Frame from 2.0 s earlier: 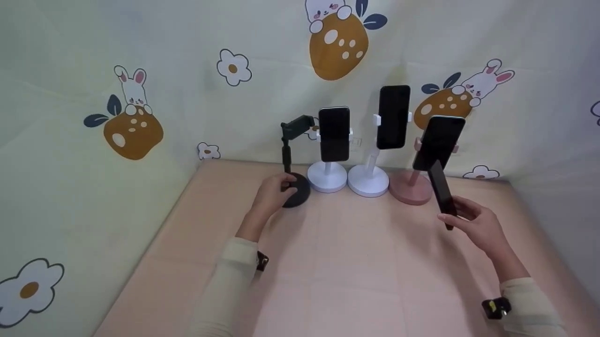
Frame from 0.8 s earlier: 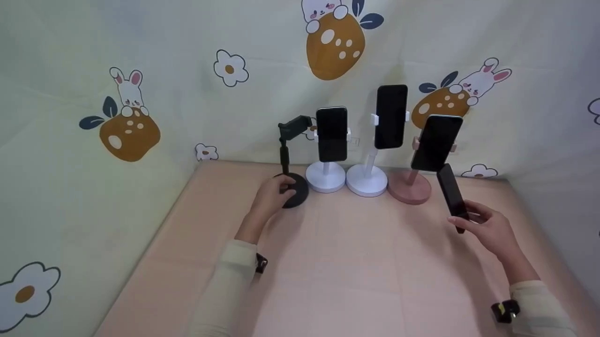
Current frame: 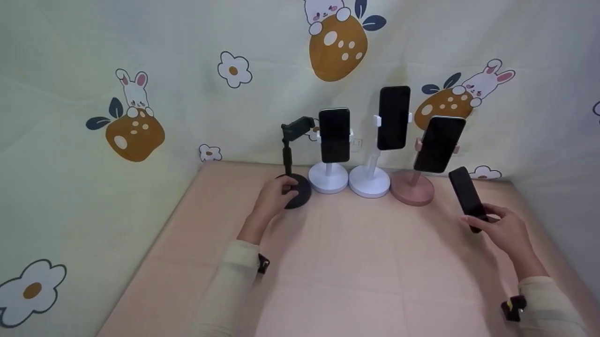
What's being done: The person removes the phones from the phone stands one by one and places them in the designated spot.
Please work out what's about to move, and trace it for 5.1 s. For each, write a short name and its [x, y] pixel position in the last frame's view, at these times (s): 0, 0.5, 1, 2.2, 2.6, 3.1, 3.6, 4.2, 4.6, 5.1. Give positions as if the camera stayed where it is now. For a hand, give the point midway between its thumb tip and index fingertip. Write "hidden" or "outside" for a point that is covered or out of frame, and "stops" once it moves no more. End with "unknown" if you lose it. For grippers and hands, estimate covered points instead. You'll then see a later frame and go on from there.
black smartphone: [468, 198] [464, 201] [458, 205] [459, 217] stops
right hand: [468, 212] [467, 215] [461, 221] [460, 236] [462, 236] [464, 231] [457, 222] [439, 216] [431, 217] [421, 217]

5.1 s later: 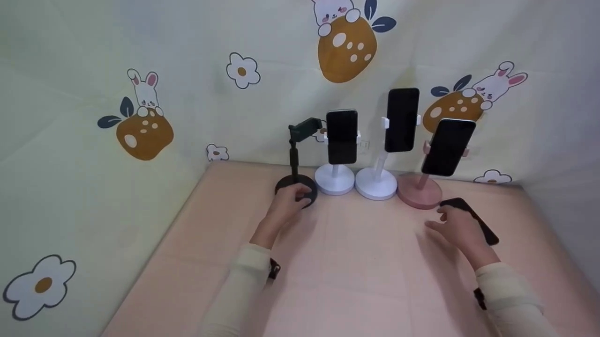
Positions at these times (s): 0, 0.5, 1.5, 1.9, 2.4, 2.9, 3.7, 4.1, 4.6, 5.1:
left hand: [307, 198] [310, 199] [319, 197] [323, 195] [324, 195] [325, 195] [327, 191] [327, 189] [328, 184] [327, 177]
right hand: [428, 221] [419, 221] [410, 220] [407, 219] [405, 219] [404, 219] [400, 219] stops

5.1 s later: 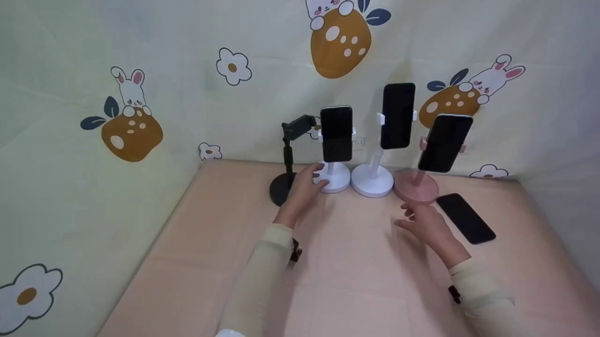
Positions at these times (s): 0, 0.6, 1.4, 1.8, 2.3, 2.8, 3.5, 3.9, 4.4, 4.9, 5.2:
green-edged smartphone: [337, 134] [337, 134] [337, 134] [337, 134] [337, 134] [337, 134] [337, 134] [337, 134] [337, 134] [342, 144] [341, 147]
left hand: [322, 175] [321, 166] [325, 162] [327, 160] [328, 159] [328, 161] [330, 157] [329, 153] [328, 148] [329, 154] [331, 155]

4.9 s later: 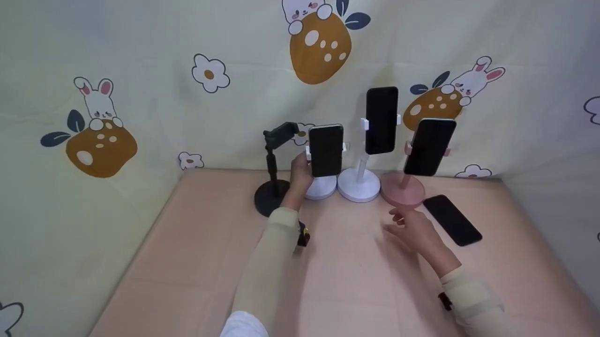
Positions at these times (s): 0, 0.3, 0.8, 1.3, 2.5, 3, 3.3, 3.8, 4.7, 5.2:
short white phone stand: [320, 176] [319, 177] [322, 179] [322, 188] [318, 207] [319, 210] [320, 210] [316, 206] stops
green-edged smartphone: [326, 151] [325, 153] [329, 151] [332, 157] [344, 183] [349, 188] [350, 186] [340, 178] stops
left hand: [314, 160] [316, 162] [317, 161] [315, 170] [317, 190] [320, 195] [320, 195] [316, 190] stops
right hand: [384, 222] [386, 223] [385, 224] [383, 225] [376, 225] [376, 226] [375, 226] [372, 226] [362, 224] [351, 206]

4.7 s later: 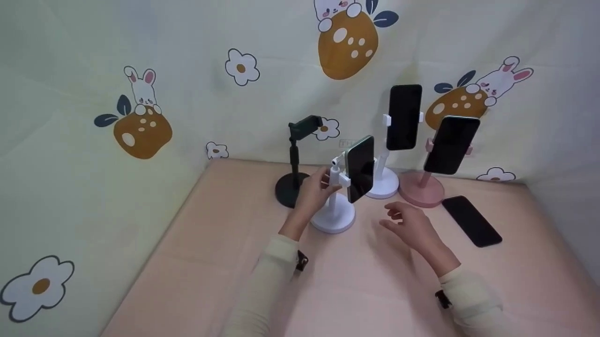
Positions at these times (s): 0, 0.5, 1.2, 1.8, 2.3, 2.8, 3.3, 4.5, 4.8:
left hand: [334, 183] [335, 184] [335, 183] [333, 175] [324, 168] [338, 173] [349, 178] stops
right hand: [379, 218] [370, 199] [360, 187] [355, 185] [355, 185] [355, 185] [355, 184] [350, 183] [349, 183]

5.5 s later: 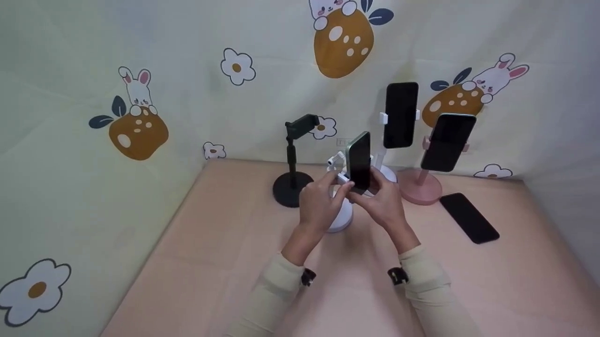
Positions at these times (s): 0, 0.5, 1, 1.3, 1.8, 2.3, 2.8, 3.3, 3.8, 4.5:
left hand: [346, 182] [345, 182] [344, 181] [344, 181] [345, 181] [344, 181] [344, 181] [335, 177] [327, 177] [332, 184]

